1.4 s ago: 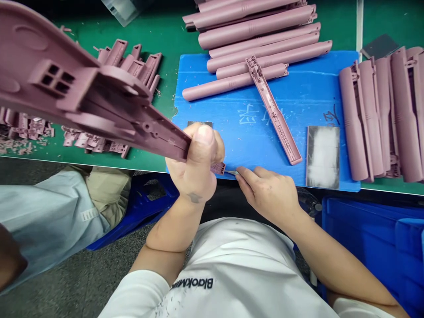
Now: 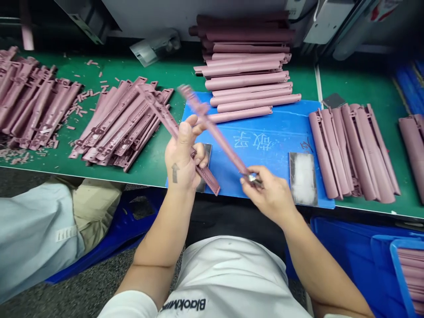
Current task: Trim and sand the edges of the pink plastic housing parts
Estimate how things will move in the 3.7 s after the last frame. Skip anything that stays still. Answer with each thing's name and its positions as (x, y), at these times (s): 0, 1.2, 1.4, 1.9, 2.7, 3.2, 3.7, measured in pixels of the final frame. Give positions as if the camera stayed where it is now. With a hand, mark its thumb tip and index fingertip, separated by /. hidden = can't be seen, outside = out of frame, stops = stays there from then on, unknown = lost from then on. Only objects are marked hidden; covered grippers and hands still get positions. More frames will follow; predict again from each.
long pink housing shell with rounded hinge end: (176, 133) (223, 122) (228, 122) (205, 108) (204, 140) (232, 145) (228, 151)
narrow pink inner housing piece: (219, 137) hidden hidden hidden (223, 157) (201, 168) (204, 157)
small metal trimming knife: (253, 178) (244, 190) (244, 189) (245, 183) (247, 193) (249, 187) (238, 192)
left hand: (188, 120)/(198, 119) (257, 129)/(248, 142) (258, 128)/(251, 143) (217, 116)/(231, 129) (210, 115)/(217, 127) (205, 133)/(224, 141) (219, 142)/(228, 142)
right hand: (243, 179)/(245, 171) (250, 192)/(247, 189) (249, 191)/(247, 189) (250, 187)/(250, 185) (232, 197)/(238, 195) (239, 181)/(239, 159) (229, 189)/(234, 162)

